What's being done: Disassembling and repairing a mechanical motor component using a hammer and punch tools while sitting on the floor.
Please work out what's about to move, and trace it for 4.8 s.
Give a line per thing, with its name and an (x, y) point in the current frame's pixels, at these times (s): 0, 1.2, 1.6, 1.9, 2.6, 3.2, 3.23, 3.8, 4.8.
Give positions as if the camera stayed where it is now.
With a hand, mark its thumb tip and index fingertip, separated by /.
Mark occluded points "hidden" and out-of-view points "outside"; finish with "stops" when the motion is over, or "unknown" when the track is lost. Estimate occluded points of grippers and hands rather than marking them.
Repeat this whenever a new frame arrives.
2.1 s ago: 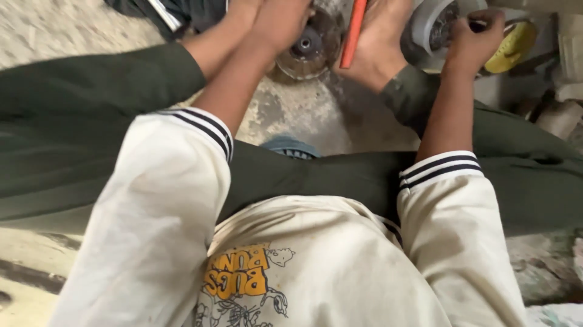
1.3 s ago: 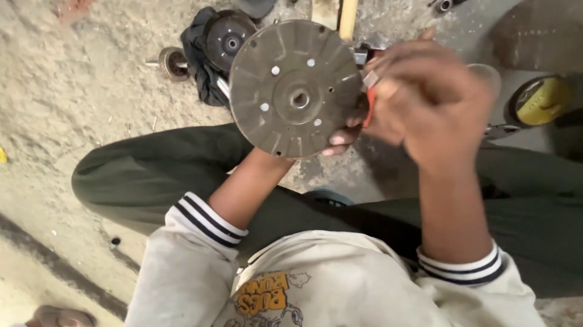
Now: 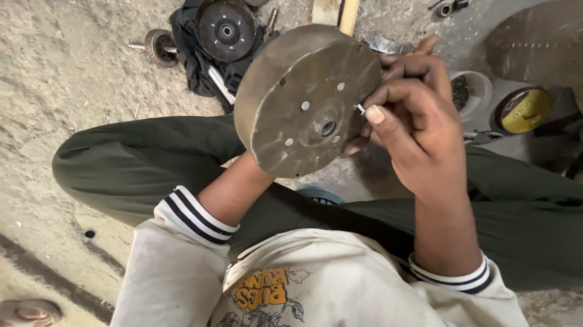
round metal motor cover: (308, 100) (313, 92) (306, 89) (314, 103) (330, 89) (329, 87) (329, 87) (333, 84) (327, 86)
small silver rivet: (361, 109) (351, 94) (343, 84) hidden hidden hidden hidden hidden hidden
left hand: (327, 92)/(365, 78) (294, 86)/(307, 81) (318, 45)/(327, 42) (312, 47)/(319, 45) (321, 61)/(321, 55) (317, 71)/(320, 56) (320, 73)/(322, 61) (320, 69)/(318, 53) (312, 70)/(316, 48)
right hand: (373, 107)/(374, 106) (355, 92)/(378, 79) (347, 87)/(362, 82) (354, 91)/(366, 76) (341, 77)/(343, 57) (340, 74)/(342, 57) (339, 74)/(341, 57) (344, 72)/(345, 56) (341, 71)/(339, 48)

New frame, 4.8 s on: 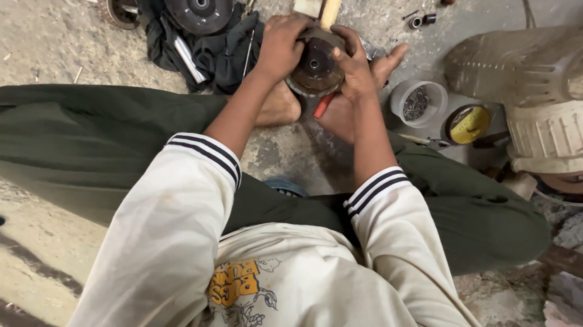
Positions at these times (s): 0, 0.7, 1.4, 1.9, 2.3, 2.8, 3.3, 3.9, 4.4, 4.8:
round metal motor cover: (314, 64) (315, 64) (312, 64) (313, 67) (312, 56) (305, 54) (314, 67) (317, 58) stops
red-handled hammer: (323, 104) (323, 104) (323, 104) (323, 104) (334, 80) (411, 99) (402, 113) (358, 127) (410, 127) (393, 124)
metal punch: (249, 6) (249, 6) (249, 6) (249, 6) (249, 6) (249, 6) (249, 6) (249, 6) (280, 13) (318, 20)
left hand: (301, 43)/(310, 21) (307, 49)/(312, 34) (306, 46)/(310, 42) (312, 42)/(318, 39) (305, 38)/(312, 33) (309, 37)/(311, 24) (312, 54)/(310, 49) (299, 30)/(303, 22) outside (325, 25)/(319, 1)
right hand: (333, 50)/(334, 28) (329, 42)/(334, 27) (351, 46)/(371, 40) (305, 101)/(337, 80) (325, 88)/(337, 85) (400, 132)/(390, 133) (390, 140)/(385, 142) (347, 165)/(345, 159) (381, 159)/(386, 150) (367, 160)/(371, 151)

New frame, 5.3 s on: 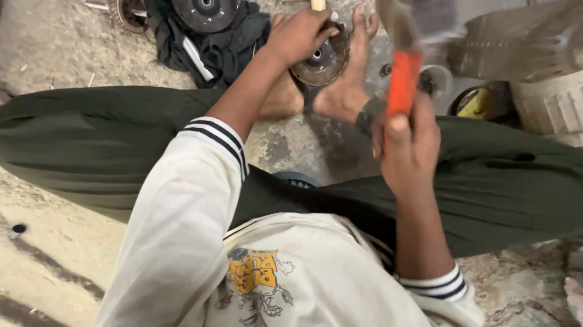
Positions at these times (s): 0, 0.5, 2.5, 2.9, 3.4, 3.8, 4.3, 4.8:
red-handled hammer: (404, 77) (366, 53) (320, 105) (340, 80) (316, 133) (386, 105) (353, 78) (362, 97)
metal punch: (332, 18) hidden hidden hidden hidden (323, 48) (314, 48) (303, 49)
right hand: (395, 113)/(385, 99) (370, 85)/(366, 86) (316, 128)/(333, 115) (331, 112)/(340, 109) (320, 156)/(333, 163) (389, 145)/(387, 148) (361, 113)/(365, 113) (376, 136)/(369, 122)

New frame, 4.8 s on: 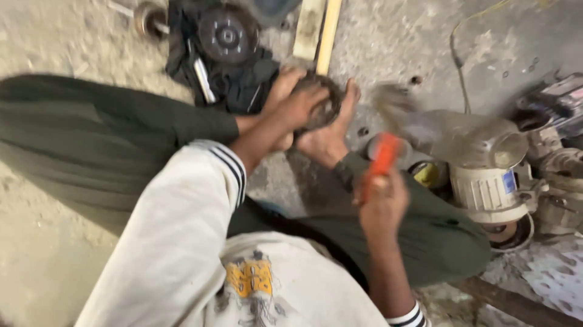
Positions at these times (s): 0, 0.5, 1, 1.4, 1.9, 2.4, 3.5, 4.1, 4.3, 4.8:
round metal motor cover: (317, 102) (317, 102) (325, 94) (326, 97) (326, 97) (326, 97) (326, 97) (333, 101) (337, 94) (322, 99)
red-handled hammer: (386, 150) (391, 149) (393, 149) (408, 147) (330, 128) (350, 132) (431, 165) (383, 163) (383, 159) (519, 199)
metal punch: (323, 85) (313, 83) (311, 67) (316, 77) (322, 83) (328, 88) (329, 88) (319, 69) (315, 63) (329, 90)
left hand: (322, 103)/(328, 89) (319, 79)/(315, 73) (325, 72)/(322, 64) (327, 82)/(325, 71) (320, 97)/(329, 76) (326, 93)/(329, 81) (328, 92)/(332, 78) (328, 76)/(320, 72) (335, 72)/(331, 64) (326, 99)/(330, 86)
right hand: (380, 182)/(373, 167) (388, 168)/(370, 179) (398, 168)/(376, 178) (411, 174)/(391, 173) (342, 157)/(338, 166) (356, 161)/(346, 163) (339, 122)/(367, 115) (388, 173)/(368, 187) (392, 172)/(371, 187) (485, 219)/(461, 191)

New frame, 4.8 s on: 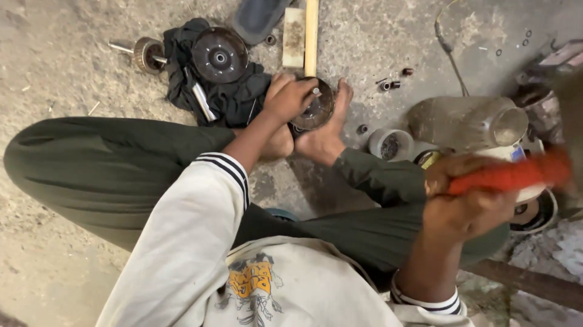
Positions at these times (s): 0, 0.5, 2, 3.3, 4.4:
round metal motor cover: (310, 104) (310, 104) (339, 91) (319, 135) (326, 137)
red-handled hammer: (510, 174) (364, 107) (398, 110) (401, 135) (401, 135)
left hand: (314, 100)/(316, 87) (308, 79)/(303, 73) (328, 107)/(327, 104) (291, 93)/(279, 88) (276, 112)/(270, 106)
right hand: (472, 197)/(449, 173) (366, 126)/(359, 138) (361, 116)/(372, 118) (326, 125)/(333, 116) (335, 130)/(346, 123)

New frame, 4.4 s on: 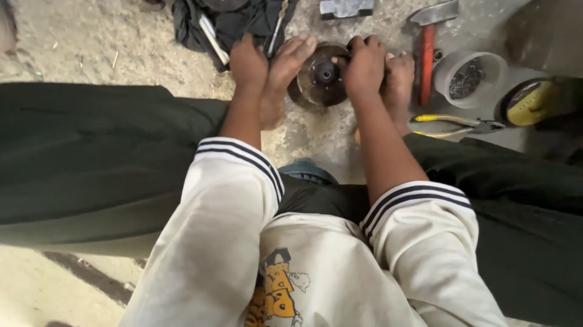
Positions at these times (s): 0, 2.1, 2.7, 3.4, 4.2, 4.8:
red-handled hammer: (427, 55) hidden hidden (319, 86) (299, 86) (323, 74)
metal punch: hidden (317, 58) (322, 75) (315, 62) (313, 54) (311, 49)
left hand: (260, 46)/(252, 39) (320, 59)/(311, 55) (316, 75)/(322, 69) (306, 64)/(310, 56) (298, 69)/(303, 56) (302, 52)/(307, 41)
right hand: (336, 62)/(350, 49) (391, 42)/(405, 30) (405, 40)/(409, 42) (324, 108)/(332, 104) (326, 94)/(337, 102) (335, 92)/(342, 96)

